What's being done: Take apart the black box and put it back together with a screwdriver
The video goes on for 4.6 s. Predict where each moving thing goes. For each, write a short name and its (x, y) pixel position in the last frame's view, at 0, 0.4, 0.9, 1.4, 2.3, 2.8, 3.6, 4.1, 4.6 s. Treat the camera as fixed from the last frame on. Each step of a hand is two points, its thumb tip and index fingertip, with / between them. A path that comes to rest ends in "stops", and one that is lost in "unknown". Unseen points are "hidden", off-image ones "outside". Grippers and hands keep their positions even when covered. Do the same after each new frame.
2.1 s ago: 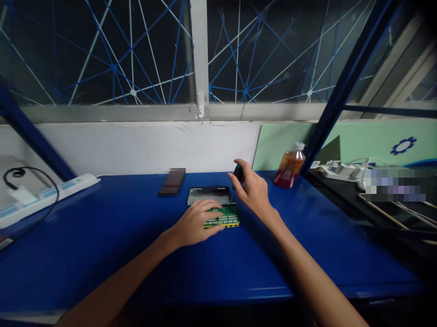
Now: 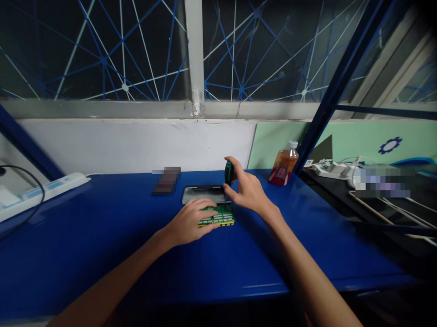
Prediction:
green and black screwdriver: (229, 174) (228, 176) (229, 177) (228, 174) (253, 173) (249, 175) (236, 175) stops
left hand: (216, 226)/(220, 216) (216, 225)/(219, 216) (216, 225)/(219, 216) (216, 225)/(219, 216) (216, 224)/(220, 216) (216, 225)/(220, 216) (219, 219)/(221, 211) (216, 215)/(217, 218) (214, 212)/(216, 217)
right hand: (229, 186)/(226, 159) (224, 185)/(224, 159) (225, 186)/(224, 160) (225, 184)/(226, 159) (249, 170)/(251, 160) (244, 173)/(247, 163) (231, 172)/(236, 161) (226, 174)/(233, 163) (226, 175)/(237, 159)

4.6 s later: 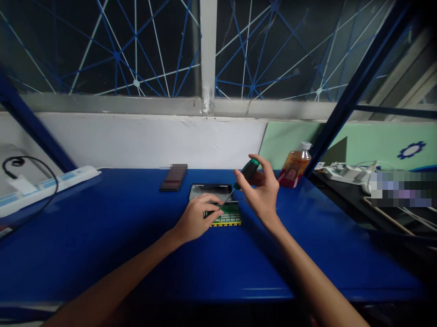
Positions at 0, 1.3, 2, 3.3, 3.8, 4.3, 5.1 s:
green and black screwdriver: (247, 174) (245, 175) (219, 170) (206, 176) stops
black box base with green circuit board: (225, 215) (225, 215) (215, 216) stops
left hand: (222, 211)/(224, 216) (222, 210)/(225, 213) (210, 199)/(214, 198) (204, 199)/(210, 199) stops
right hand: (237, 174)/(248, 158) (236, 177)/(248, 158) (211, 173)/(216, 155) (200, 181)/(202, 162) (203, 185)/(204, 159) (205, 186)/(206, 159) (200, 188)/(205, 162)

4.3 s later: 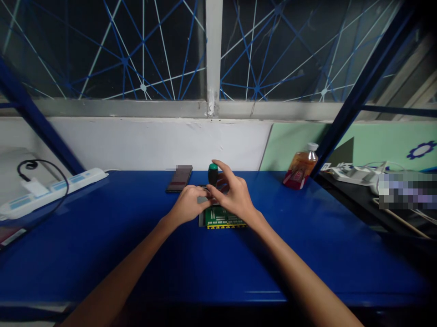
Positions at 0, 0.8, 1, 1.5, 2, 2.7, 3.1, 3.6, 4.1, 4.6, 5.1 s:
right hand: (213, 187)/(213, 161) (208, 190)/(212, 163) (212, 188)/(212, 164) (212, 187)/(214, 169) (214, 187)/(212, 169) (212, 187)/(212, 169) (209, 190)/(211, 178) (209, 190)/(210, 174) (212, 191)/(209, 176) stops

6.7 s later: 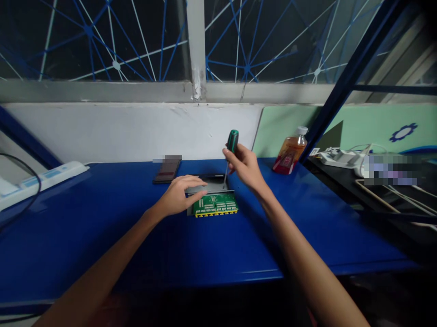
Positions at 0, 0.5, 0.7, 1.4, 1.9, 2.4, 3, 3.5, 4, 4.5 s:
green and black screwdriver: (231, 150) (246, 178) (243, 183) (240, 181) stops
black box base with green circuit board: (213, 203) (216, 203) (216, 204) (215, 199) (209, 192) (208, 188) (206, 187) stops
left hand: (206, 193)/(210, 187) (216, 220)/(217, 199) (216, 219)/(216, 199) (214, 204)/(216, 198) (206, 194)/(206, 186) (187, 189)/(187, 188) (184, 188)/(185, 186) (185, 182)/(185, 181) (185, 180)/(186, 185) (184, 183)/(182, 189)
right hand: (224, 151)/(225, 156) (245, 182)/(245, 174) (242, 187)/(242, 177) (236, 179)/(241, 180) (225, 198)/(229, 193) (225, 189)/(231, 192) (225, 192)/(230, 196) (223, 185)/(225, 189) (221, 198)/(225, 174) (219, 198)/(220, 183)

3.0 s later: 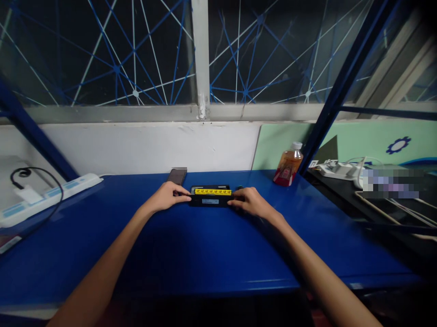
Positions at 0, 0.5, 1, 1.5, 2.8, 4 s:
left hand: (190, 199)/(191, 196) (192, 192)/(191, 192) (192, 191)/(192, 196) (190, 193)/(188, 200) (212, 218)/(211, 197) (192, 213)/(199, 191)
right hand: (229, 202)/(234, 206) (227, 196)/(229, 199) (225, 208)/(228, 185) (223, 209)/(224, 194) (236, 189)/(239, 187) (223, 213)/(223, 196)

